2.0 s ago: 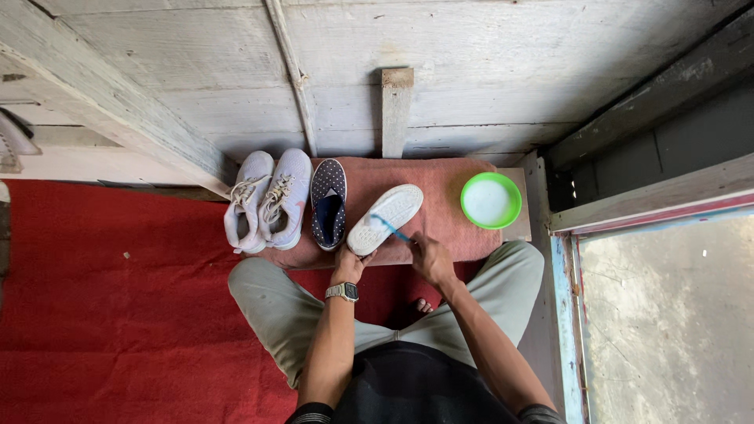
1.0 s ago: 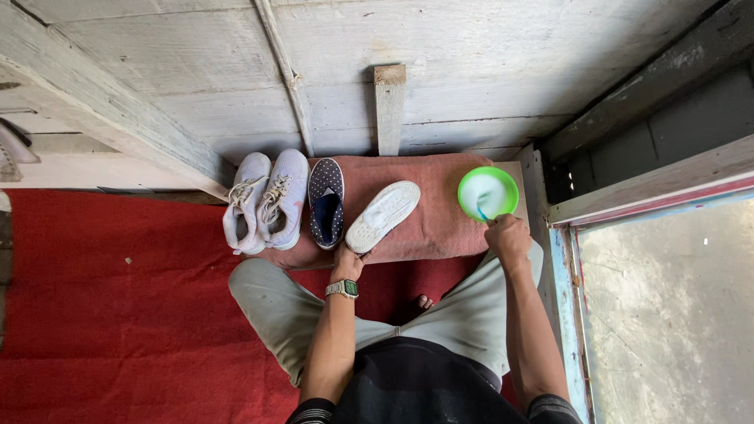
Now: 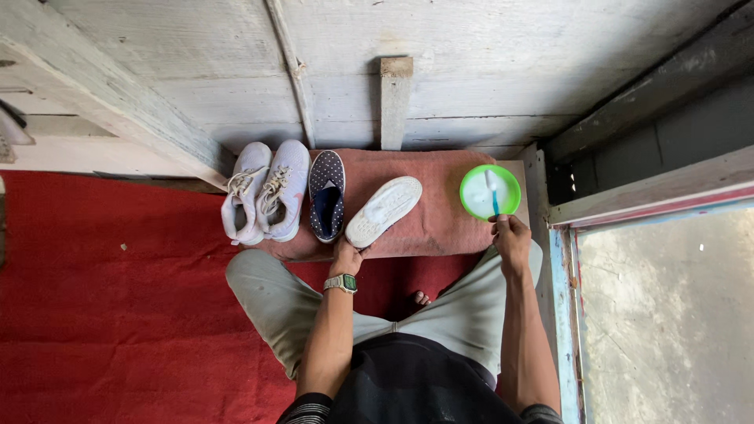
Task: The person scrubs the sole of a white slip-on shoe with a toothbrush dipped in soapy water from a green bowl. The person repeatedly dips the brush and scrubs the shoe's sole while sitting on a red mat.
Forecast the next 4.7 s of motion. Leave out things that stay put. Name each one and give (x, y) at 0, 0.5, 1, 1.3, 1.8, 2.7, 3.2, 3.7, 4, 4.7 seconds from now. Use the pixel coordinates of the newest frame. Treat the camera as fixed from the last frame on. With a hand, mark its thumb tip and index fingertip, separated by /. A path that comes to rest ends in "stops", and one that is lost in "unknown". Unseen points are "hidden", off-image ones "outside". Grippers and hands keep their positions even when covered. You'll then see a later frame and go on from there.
blue toothbrush: (494, 198) (404, 213) (409, 207) (410, 205) (399, 216) (397, 208) (405, 203) (400, 203) (399, 206) (479, 201)
left hand: (350, 229)/(357, 223) (352, 230)/(357, 226) (353, 229)/(358, 225) (353, 231)/(356, 224) (352, 231)/(357, 226) (365, 237)/(365, 228) (368, 226)/(364, 219) (366, 234)/(360, 223) (361, 235)/(360, 229) (364, 240)/(363, 231)
right hand: (503, 214)/(489, 219) (417, 230)/(417, 228) (422, 223)/(423, 222) (421, 223)/(422, 225) (411, 233)/(410, 234) (407, 231)/(408, 234) (413, 225)/(413, 229) (409, 225)/(410, 227) (408, 226)/(409, 228) (480, 218)/(478, 225)

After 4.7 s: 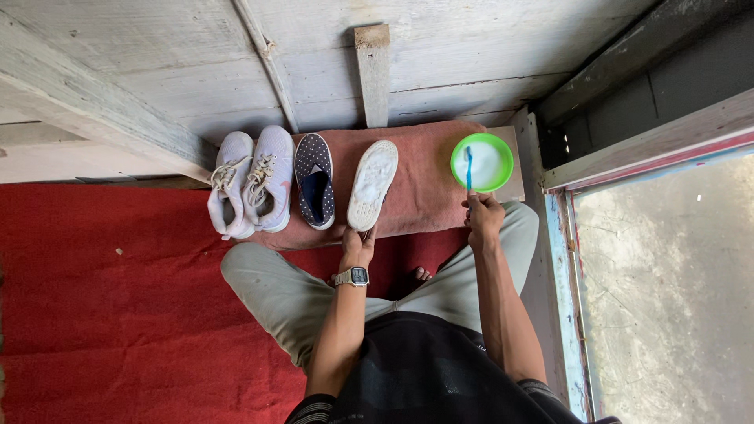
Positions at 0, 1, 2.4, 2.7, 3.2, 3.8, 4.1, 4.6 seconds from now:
polka-dot slip-on shoe with white sole: (372, 185) (372, 184) (372, 184) (372, 184) (372, 184) (373, 183) (379, 186) (395, 187)
blue toothbrush: (469, 172) (467, 180) (447, 178) (446, 185) (452, 176) (361, 173) (350, 175) (359, 190)
left hand: (356, 223)/(355, 213) (357, 228)/(368, 227) (444, 200)/(437, 198) (434, 206)/(431, 204) (431, 203)/(432, 197) (351, 206)/(357, 200) (342, 201)/(352, 199) (346, 211)/(355, 215)
right hand: (471, 190)/(470, 197) (492, 208)/(484, 211) (505, 217)/(494, 216) (506, 218)/(494, 216) (476, 217)/(468, 216) (375, 222)/(363, 217) (401, 208)/(396, 207) (434, 177)/(412, 182)

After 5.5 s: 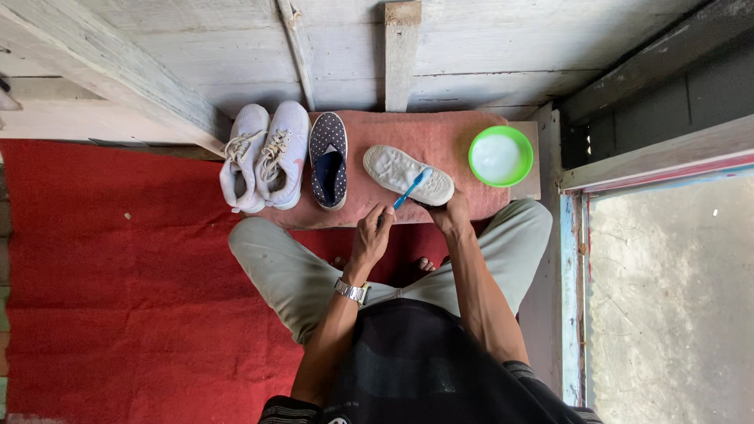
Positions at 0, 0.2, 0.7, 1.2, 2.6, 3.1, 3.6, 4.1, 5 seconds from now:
right hand: (443, 172)/(430, 166) (442, 173)/(430, 168) (454, 172)/(431, 167) (439, 181)/(430, 171) (435, 178)/(426, 170) stops

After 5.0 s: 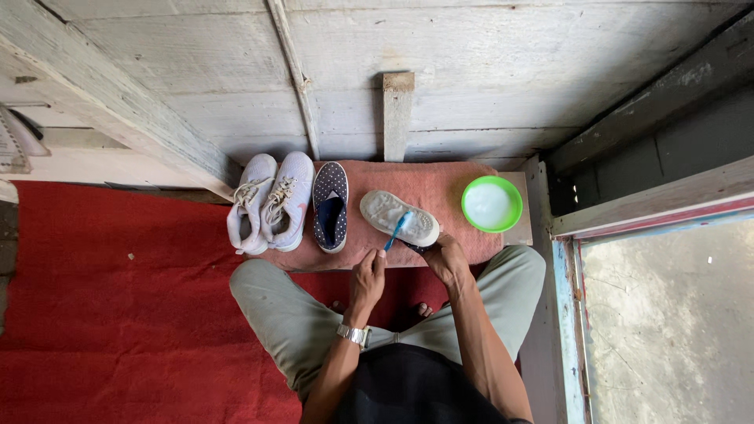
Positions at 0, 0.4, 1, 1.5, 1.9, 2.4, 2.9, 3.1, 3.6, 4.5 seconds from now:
left hand: (383, 253)/(387, 267) (389, 256)/(392, 271) (385, 253)/(392, 262) (388, 257)/(385, 255) (392, 254)/(394, 261) (380, 255)/(380, 256) stops

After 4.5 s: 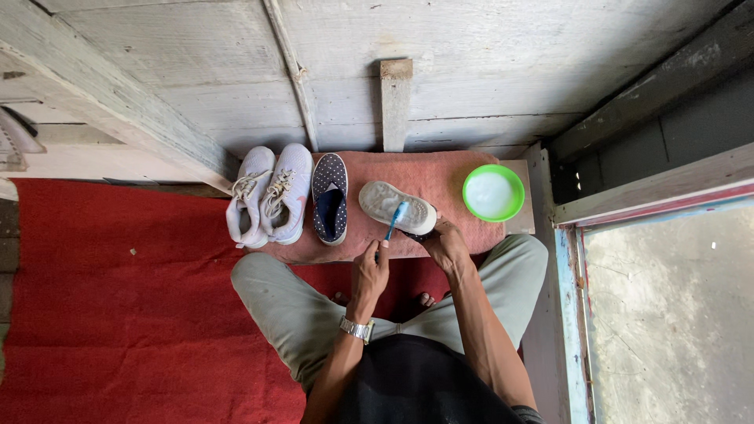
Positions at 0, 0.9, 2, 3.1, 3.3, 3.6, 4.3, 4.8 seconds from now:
left hand: (388, 245)/(386, 246) (382, 247)/(383, 250) (394, 250)/(395, 257) (382, 245)/(379, 246) (388, 250)/(387, 249) (395, 252)/(395, 258) (388, 251)/(388, 259) (386, 248)/(385, 251)

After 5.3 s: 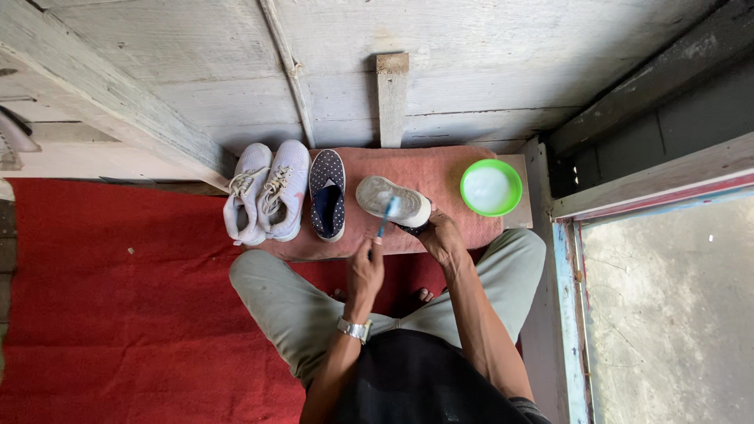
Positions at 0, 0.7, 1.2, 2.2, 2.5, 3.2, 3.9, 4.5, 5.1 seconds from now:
left hand: (383, 243)/(383, 249) (371, 231)/(373, 242) (382, 237)/(382, 243) (382, 237)/(383, 245) (385, 239)/(386, 249) (382, 237)/(383, 247) (369, 239)/(371, 257) (382, 234)/(379, 247) (383, 234)/(381, 246)

